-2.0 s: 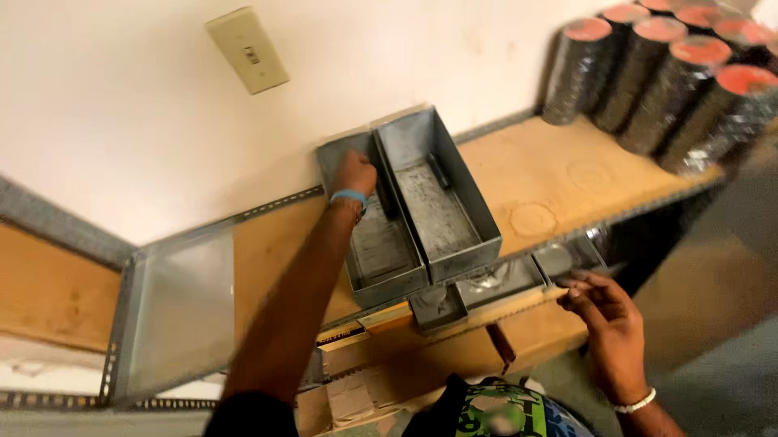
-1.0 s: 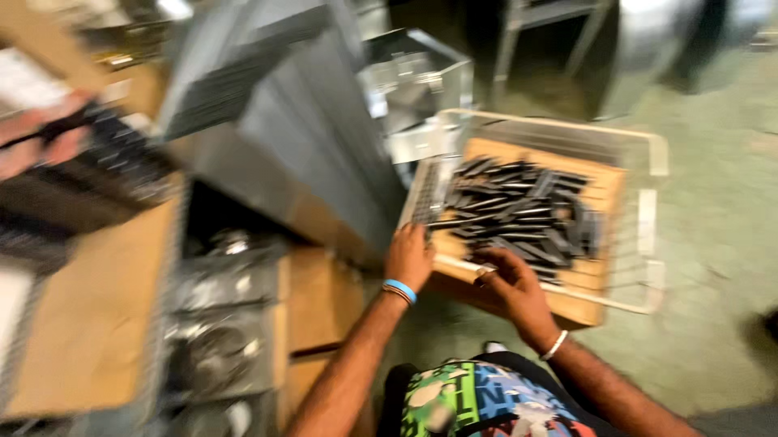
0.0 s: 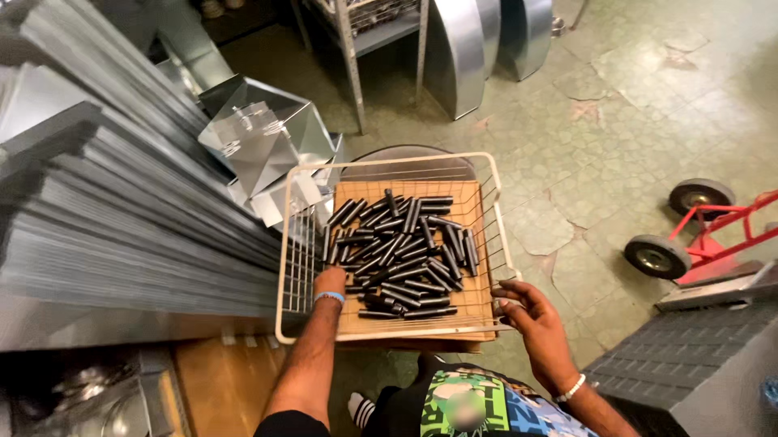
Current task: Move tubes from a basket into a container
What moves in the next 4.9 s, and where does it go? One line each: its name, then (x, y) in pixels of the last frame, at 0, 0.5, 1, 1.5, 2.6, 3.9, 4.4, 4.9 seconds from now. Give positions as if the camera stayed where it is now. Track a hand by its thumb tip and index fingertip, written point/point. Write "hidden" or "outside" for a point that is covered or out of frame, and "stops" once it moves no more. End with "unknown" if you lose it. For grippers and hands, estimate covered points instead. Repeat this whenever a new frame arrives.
black metal tube: (334, 252) (293, 301) outside outside hidden hidden hidden hidden
left hand: (335, 275)/(339, 278) (297, 297)/(292, 297) outside outside outside (365, 306)/(364, 289) (352, 291)/(353, 293) (264, 353)/(256, 356)
right hand: (502, 304)/(499, 285) (393, 294)/(385, 278) (208, 426)/(193, 412) outside outside (448, 287)/(446, 272) (481, 260)/(474, 250) (339, 306)/(333, 295)

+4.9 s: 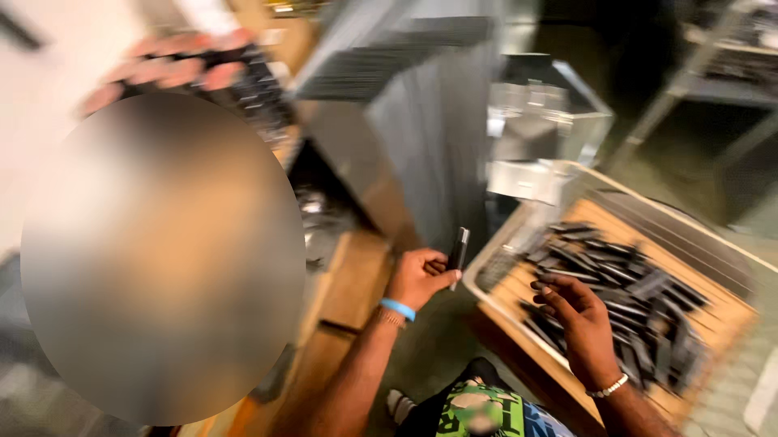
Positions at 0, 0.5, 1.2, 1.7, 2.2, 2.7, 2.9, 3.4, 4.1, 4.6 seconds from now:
black metal tube: (458, 257) (165, 289) (106, 311) (90, 312) (69, 313) stops
black metal tube: hidden hidden hidden hidden hidden hidden hidden hidden (483, 260) (163, 277)
left hand: (459, 274)/(452, 271) (185, 303)/(183, 299) (101, 301)/(111, 313) (110, 325)/(116, 324) (218, 235)/(204, 239) (461, 298)/(450, 292) (506, 314)/(500, 302) (518, 311)/(517, 316) (478, 272)/(474, 258) (169, 286)/(173, 294)
right hand: (544, 292)/(543, 280) (370, 274)/(365, 268) (275, 211)/(270, 210) (268, 216)/(261, 217) (345, 244)/(344, 233) (516, 313)/(527, 297) (565, 330)/(575, 317) (666, 382)/(668, 366) (563, 301)/(565, 285) (383, 269)/(382, 257)

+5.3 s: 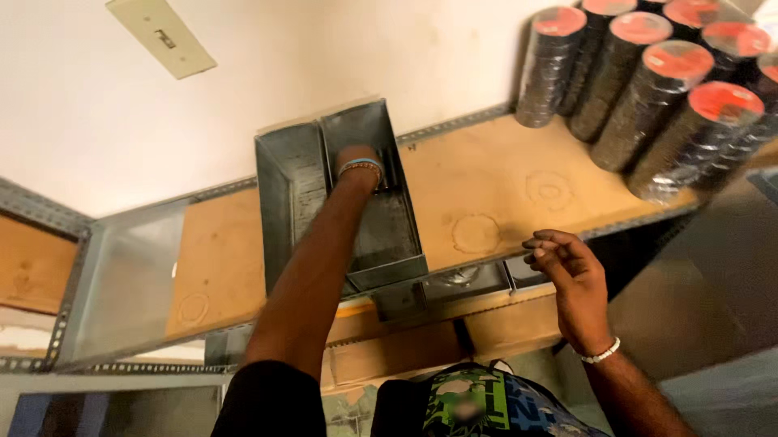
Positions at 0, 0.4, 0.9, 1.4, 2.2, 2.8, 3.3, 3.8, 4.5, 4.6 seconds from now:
black metal tube: hidden hidden hidden hidden hidden outside (438, 233) hidden hidden hidden
left hand: (372, 167)/(367, 174) (372, 161)/(369, 169) (545, 256)/(541, 248) outside outside outside (436, 254)/(436, 248) (376, 170)/(367, 182) (364, 203)/(366, 192) (374, 189)/(371, 192)
right hand: (539, 249)/(536, 235) (532, 243)/(531, 229) (609, 351)/(623, 336) outside outside outside (589, 418)/(600, 402) (556, 305)/(555, 289) (550, 259)/(552, 246) (558, 262)/(563, 251)

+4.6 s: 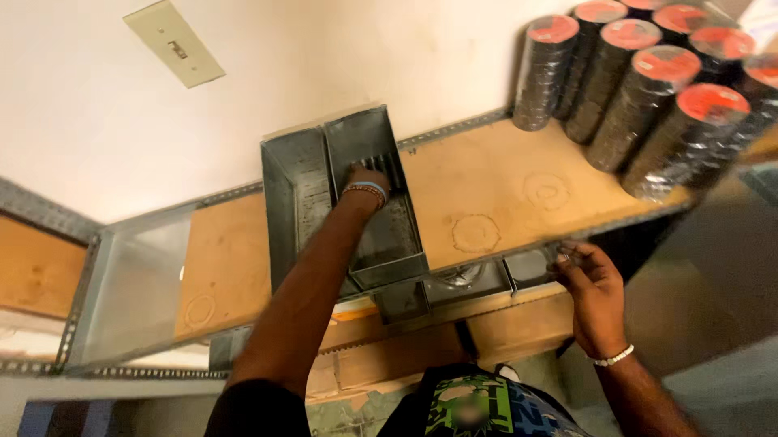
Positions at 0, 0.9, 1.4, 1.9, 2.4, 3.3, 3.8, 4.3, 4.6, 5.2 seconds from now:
black metal tube: hidden hidden hidden outside (572, 360) hidden hidden hidden hidden hidden
left hand: (374, 192)/(370, 196) outside outside outside (571, 359)/(569, 354) (381, 153)/(380, 166) (391, 143)/(390, 143) (573, 351)/(563, 335) outside outside
right hand: (559, 258)/(563, 247) outside outside outside outside (559, 242)/(561, 230) (551, 235)/(553, 221) (615, 396)/(629, 385) outside outside

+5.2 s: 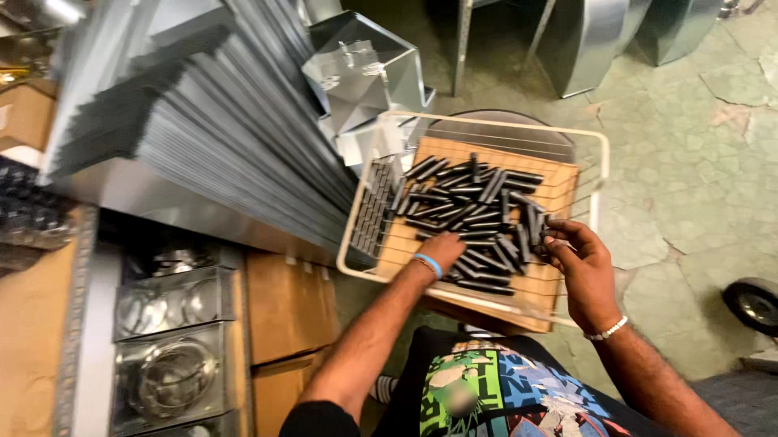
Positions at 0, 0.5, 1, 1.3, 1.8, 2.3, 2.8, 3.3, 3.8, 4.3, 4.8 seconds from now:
black metal tube: hidden hidden (412, 232) (264, 301) outside outside hidden hidden hidden hidden hidden
left hand: (453, 257)/(458, 251) (452, 259)/(453, 257) (416, 253)/(404, 245) (282, 314)/(274, 316) outside outside outside (88, 367)/(76, 367) (316, 294)/(294, 281) (471, 260)/(470, 245) (456, 252)/(450, 233)
right hand: (550, 242)/(553, 224) (608, 238)/(609, 223) (500, 216)/(497, 202) (387, 246)/(384, 237) (226, 305)/(221, 299) (47, 352)/(32, 335) (31, 347)/(10, 329) (196, 292)/(206, 252) (439, 237)/(455, 213) (543, 230)/(554, 209) (610, 241)/(617, 227)

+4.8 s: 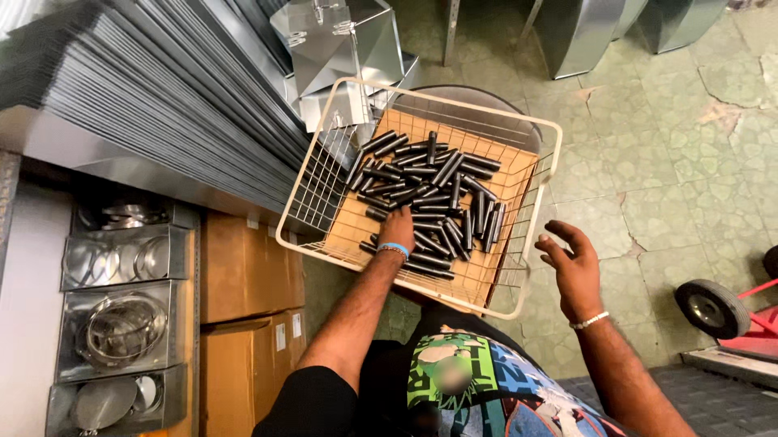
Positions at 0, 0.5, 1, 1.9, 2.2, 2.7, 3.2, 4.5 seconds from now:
black metal tube: hidden (400, 209) (109, 313) hidden hidden hidden hidden hidden
left hand: (408, 231)/(405, 211) (395, 225)/(385, 221) (127, 330)/(122, 325) outside outside outside (219, 250)/(207, 236) (372, 248)/(378, 241)
right hand: (540, 237)/(552, 223) (484, 210)/(494, 195) (243, 204)/(241, 190) outside outside (55, 225)/(55, 213) (328, 207)/(331, 193) (533, 211)/(540, 194)

